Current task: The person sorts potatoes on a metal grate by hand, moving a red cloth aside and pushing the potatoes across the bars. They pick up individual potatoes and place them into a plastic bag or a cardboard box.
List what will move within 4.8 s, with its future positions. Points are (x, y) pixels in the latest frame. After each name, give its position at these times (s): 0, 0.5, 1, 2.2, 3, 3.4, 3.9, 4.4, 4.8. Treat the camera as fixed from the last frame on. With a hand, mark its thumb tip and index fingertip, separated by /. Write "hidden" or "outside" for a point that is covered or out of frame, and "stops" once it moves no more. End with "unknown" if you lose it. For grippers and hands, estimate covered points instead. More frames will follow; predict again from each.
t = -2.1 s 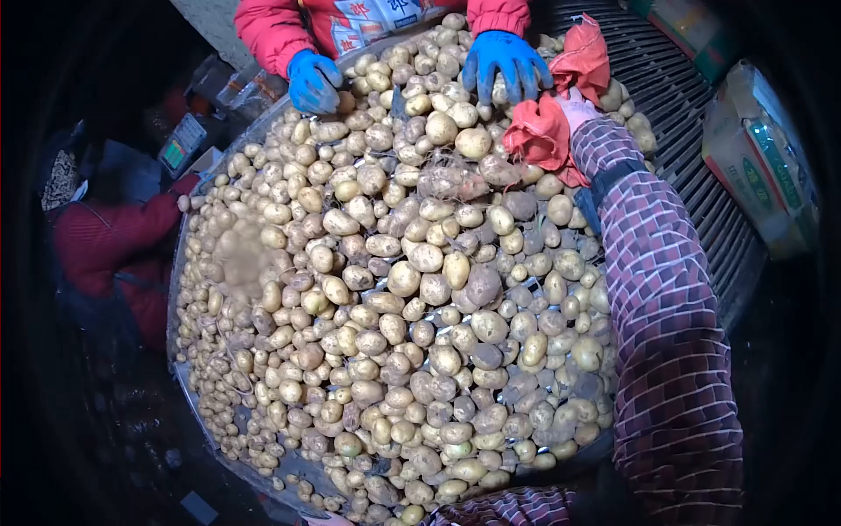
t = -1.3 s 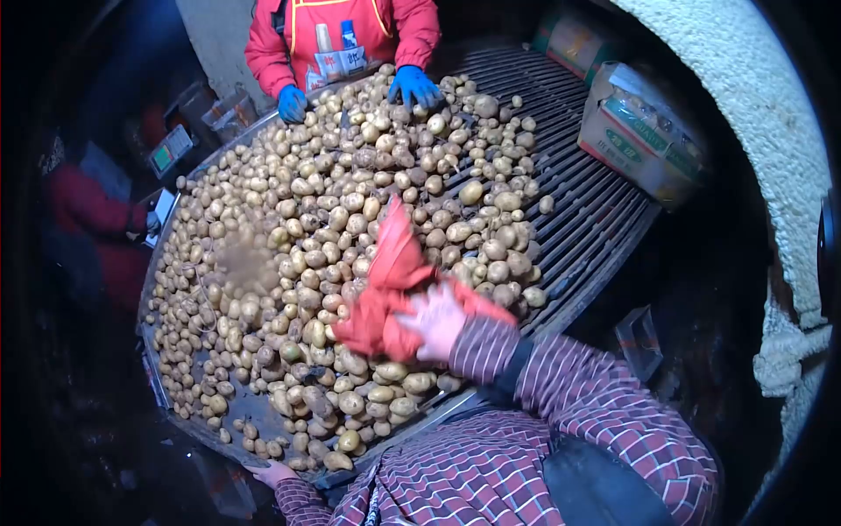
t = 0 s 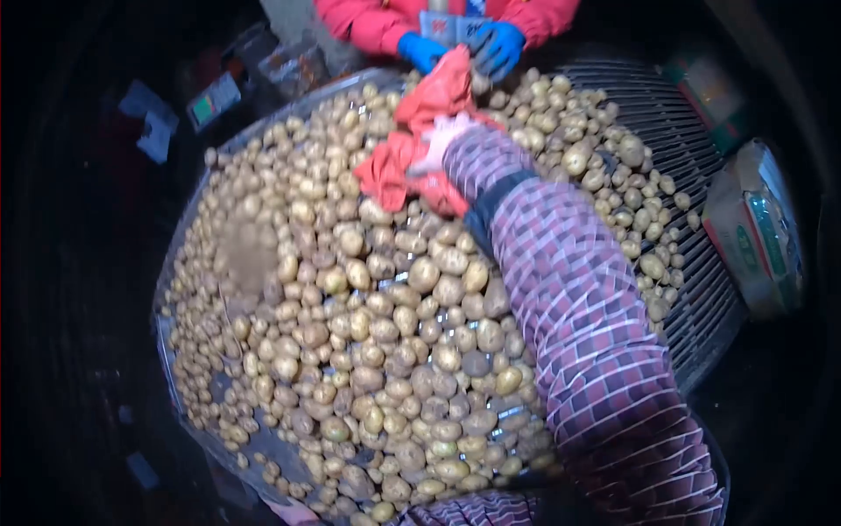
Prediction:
red cloth: (423, 138) (501, 283) (450, 334) (476, 440) (368, 307) (598, 289) (458, 405) (635, 264) (489, 322)
pile of potatoes: (388, 289) (398, 330) (418, 317) (358, 384) (334, 354) (380, 331) (409, 375) (416, 321) (412, 354)
right hand: (411, 177)/(418, 134) (510, 349)/(513, 301) (465, 392)/(448, 353) (504, 491)/(485, 465) (399, 351)/(379, 314) (592, 319)/(619, 278) (483, 447)/(468, 428) (633, 306)/(637, 278) (492, 381)/(478, 349)

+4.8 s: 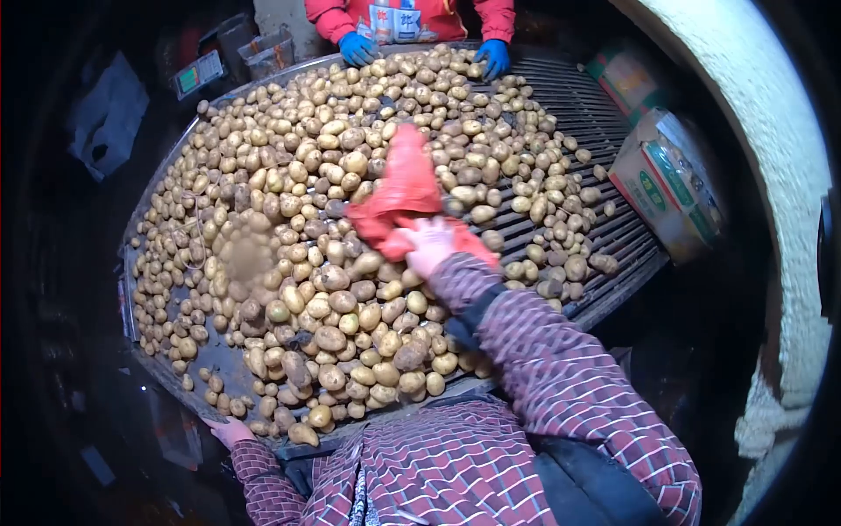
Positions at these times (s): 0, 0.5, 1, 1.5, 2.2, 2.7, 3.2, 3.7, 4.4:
red cloth: (407, 204) (442, 253) (306, 336) (433, 290) (270, 324) (469, 186) (358, 215) (361, 73) (400, 200)
pile of potatoes: (348, 230) (365, 240) (368, 247) (351, 245) (326, 255) (325, 243) (339, 214) (313, 201) (341, 182)
right hand: (412, 255)/(400, 230) (459, 293)/(453, 280) (329, 385)/(324, 377) (467, 336)/(461, 321) (300, 363)/(292, 347) (478, 220)/(482, 201) (394, 240)/(380, 229) (357, 92)/(375, 74) (426, 246)/(416, 220)

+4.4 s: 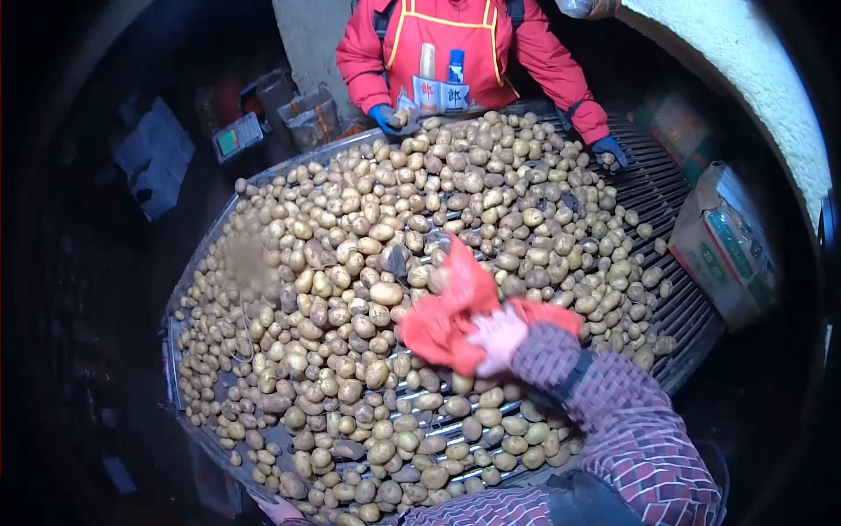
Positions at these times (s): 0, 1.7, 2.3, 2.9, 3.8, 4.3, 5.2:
red cloth: (457, 316) (534, 195) (528, 391) (458, 208) (382, 410) (482, 224) (482, 413)
pile of potatoes: (394, 296) (415, 284) (434, 304) (386, 323) (370, 365) (358, 333) (377, 338)
left hand: (272, 495)/(248, 492) (271, 490)/(246, 491) (271, 493)/(245, 494) (274, 497)/(248, 493) (277, 497)/(250, 492) (275, 497)/(249, 492) (364, 368)/(358, 347)
right hand: (484, 366)/(475, 336) (519, 209)/(536, 193) (531, 436)/(516, 402) (450, 232)/(457, 201) (390, 431)/(384, 412) (482, 243)/(484, 230) (493, 461)/(486, 435)

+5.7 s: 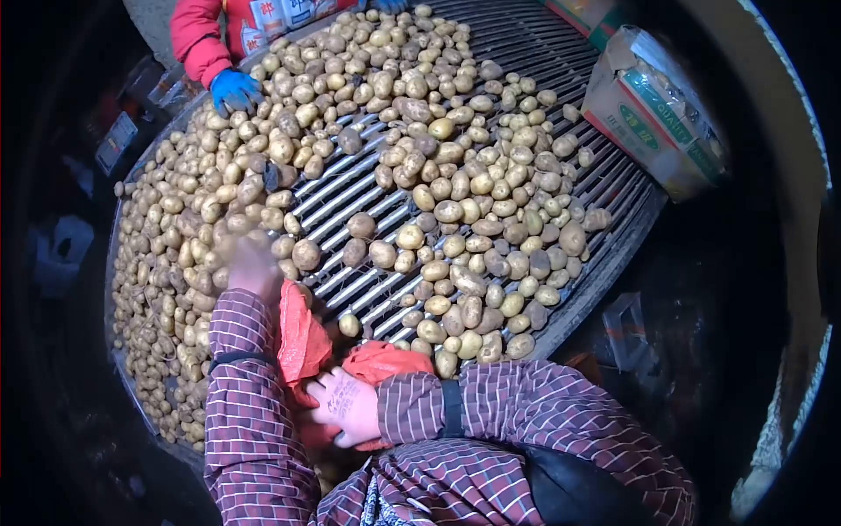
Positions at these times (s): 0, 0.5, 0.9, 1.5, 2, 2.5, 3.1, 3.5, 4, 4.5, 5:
red cloth: (335, 368) (367, 412) (367, 412) (367, 412) (306, 417) (281, 398) (171, 349) (314, 287) (275, 382) (379, 195) (313, 331)
dark muddy potato: hidden hidden (332, 360) (332, 386) (247, 436) (305, 437) (246, 480) (254, 464) (260, 463) (254, 460) (242, 450)
pile of potatoes: (328, 224) (343, 241) (362, 248) (362, 248) (362, 248) (362, 248) (233, 315) (274, 299) (264, 302) (283, 275) (285, 269)
left hand: (279, 271)/(257, 240) (270, 286)/(256, 267) (346, 368)/(344, 350) (325, 384)/(340, 358) (206, 440)/(221, 419) (297, 434)/(307, 435) (231, 479)/(229, 461) (234, 470)/(236, 449) (240, 467)/(244, 445) (232, 464)/(235, 445) (223, 448)/(220, 434)
right hand: (345, 436)/(313, 414) (466, 298)/(474, 266) (385, 391)/(359, 367) (483, 274)/(494, 250) (368, 431)/(316, 406) (313, 395)/(276, 352) (202, 358)/(182, 336) (361, 305)/(332, 283) (293, 384)/(280, 381) (379, 229)/(386, 193) (352, 349)/(316, 336)

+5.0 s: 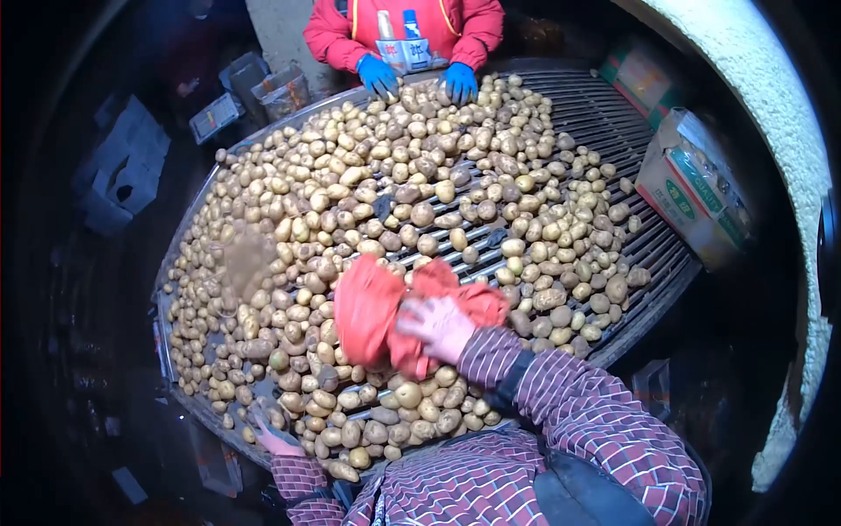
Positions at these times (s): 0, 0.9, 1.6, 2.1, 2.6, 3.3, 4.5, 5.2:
red cloth: (401, 313) (459, 233) (508, 110) (420, 191) (498, 157) (312, 173) (364, 174) (410, 136)
dark muddy potato: (273, 417) (295, 319) (292, 328) (292, 326) (293, 323) stops
pile of potatoes: (381, 263) (408, 226) (382, 218) (398, 210) (379, 242) (328, 248) (351, 228) (350, 238)
left hand: (256, 408)/(255, 396) (302, 325)/(282, 306) (295, 328)/(280, 311) (298, 326)/(281, 310) (301, 324)/(282, 308) stops
right hand: (426, 340)/(401, 319) (467, 277)/(462, 248) (502, 123)/(512, 120) (413, 237)/(415, 219) (492, 183)/(495, 167) (294, 198)/(305, 183) (361, 195)/(348, 191) (409, 164)/(420, 157)

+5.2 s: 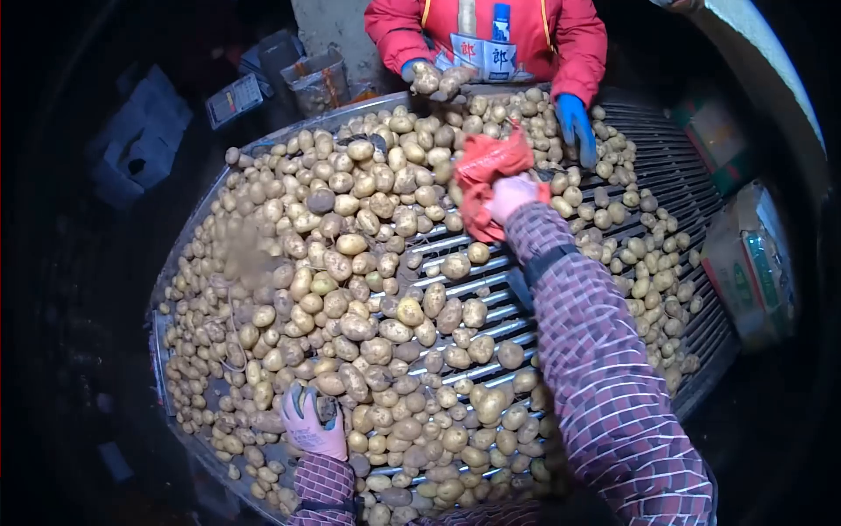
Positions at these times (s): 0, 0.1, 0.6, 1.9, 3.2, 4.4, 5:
red cloth: (493, 178) (424, 197) (475, 222) (530, 313) (401, 461) (691, 328) (676, 294)
dark muddy potato: (326, 409) (326, 407) (325, 408) (323, 408) (305, 472) (277, 453) (283, 451)
pile of potatoes: (394, 296) (398, 299) (395, 315) (428, 333) (437, 366) (466, 326) (450, 374)
left hand: (335, 409)/(312, 391) (334, 408)/(312, 393) (333, 409)/(311, 392) (332, 411)/(308, 395) (319, 466)/(296, 458) (284, 442)/(266, 435) (295, 444)/(272, 437)
right hand: (482, 212)/(495, 202) (423, 226)/(436, 214) (490, 237)/(499, 227) (550, 330)/(548, 325) (438, 497)/(421, 485) (676, 336)/(676, 329) (669, 319)/(676, 300)

